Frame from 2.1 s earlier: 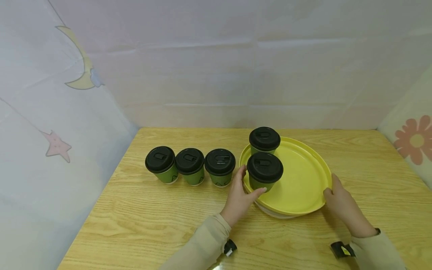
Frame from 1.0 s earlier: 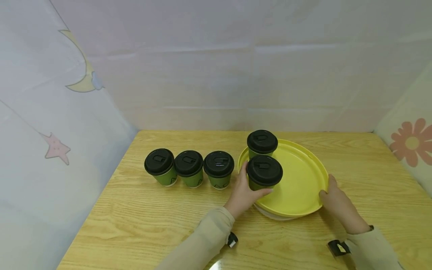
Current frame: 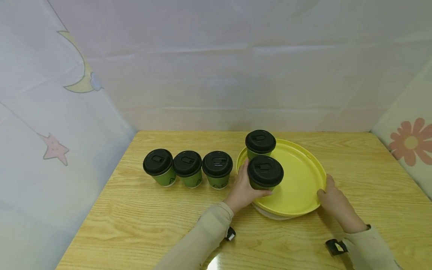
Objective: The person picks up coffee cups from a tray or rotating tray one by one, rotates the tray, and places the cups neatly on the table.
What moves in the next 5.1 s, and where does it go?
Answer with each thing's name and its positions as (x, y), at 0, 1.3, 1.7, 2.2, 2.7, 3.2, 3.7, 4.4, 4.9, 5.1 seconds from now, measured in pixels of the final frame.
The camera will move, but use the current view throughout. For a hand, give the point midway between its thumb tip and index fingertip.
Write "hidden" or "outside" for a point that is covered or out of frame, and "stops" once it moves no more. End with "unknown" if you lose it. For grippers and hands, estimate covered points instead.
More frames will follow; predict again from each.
green paper coffee cup with black lid: (265, 175) (257, 172) (250, 177) (238, 182) (225, 187) (218, 189) (210, 190) (198, 192) (187, 193) (183, 193)
left hand: (264, 174) (263, 173) (257, 178) (245, 183) (234, 187) (227, 189) (220, 190) (207, 192) (196, 193) (192, 193)

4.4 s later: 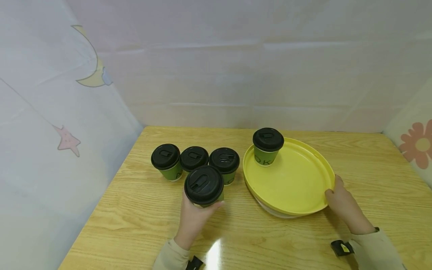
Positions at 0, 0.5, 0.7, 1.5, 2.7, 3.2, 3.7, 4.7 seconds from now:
green paper coffee cup with black lid: (205, 187) (193, 188) (190, 188) (171, 190) (160, 189) (151, 189) (146, 186) (139, 181)
left hand: (214, 188) (203, 188) (199, 188) (182, 189) (168, 188) (158, 188) (153, 186) (144, 182)

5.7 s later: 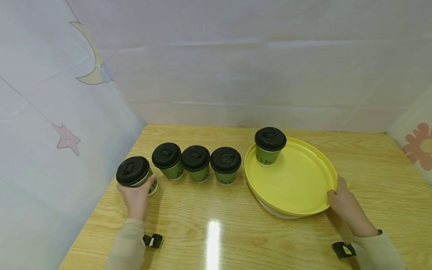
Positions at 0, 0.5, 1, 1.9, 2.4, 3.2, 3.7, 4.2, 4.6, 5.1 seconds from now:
green paper coffee cup with black lid: (136, 174) (134, 171) (133, 168) (136, 163) stops
left hand: (140, 175) (138, 170) (138, 167) (140, 164) (141, 166) (142, 165) (140, 162) (142, 163) (133, 162) (136, 162)

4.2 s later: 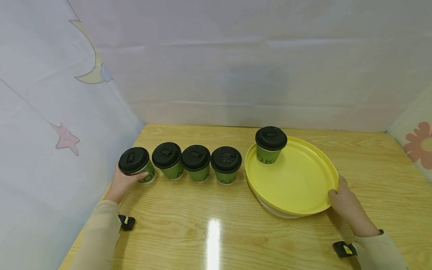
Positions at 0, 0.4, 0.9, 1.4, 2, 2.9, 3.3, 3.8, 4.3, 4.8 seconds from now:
left hand: (142, 163) (133, 162) (136, 162) (139, 162) (143, 161) (139, 160) (141, 161) (142, 161) (140, 162) (133, 165)

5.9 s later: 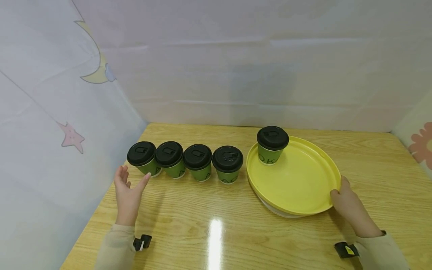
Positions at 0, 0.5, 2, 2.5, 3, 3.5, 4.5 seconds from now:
left hand: (136, 170) (143, 171) (173, 169) (179, 169) (187, 169) (194, 169) (215, 167)

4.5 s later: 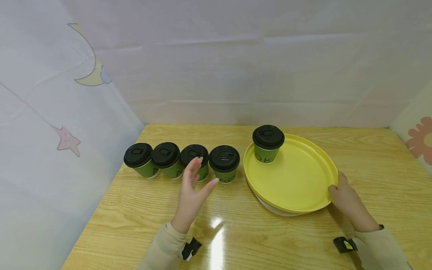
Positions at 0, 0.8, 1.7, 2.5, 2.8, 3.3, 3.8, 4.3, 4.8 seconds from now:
green paper coffee cup with black lid: (268, 143) (268, 143) (268, 143) (268, 143) (268, 143) (264, 147) (263, 148) (263, 148) (262, 152)
left hand: (211, 168) (225, 167) (241, 167) (254, 169) stops
right hand: (343, 176) (344, 176) (343, 175) (346, 173) (345, 182) (343, 183) (344, 178) (339, 188) (341, 185)

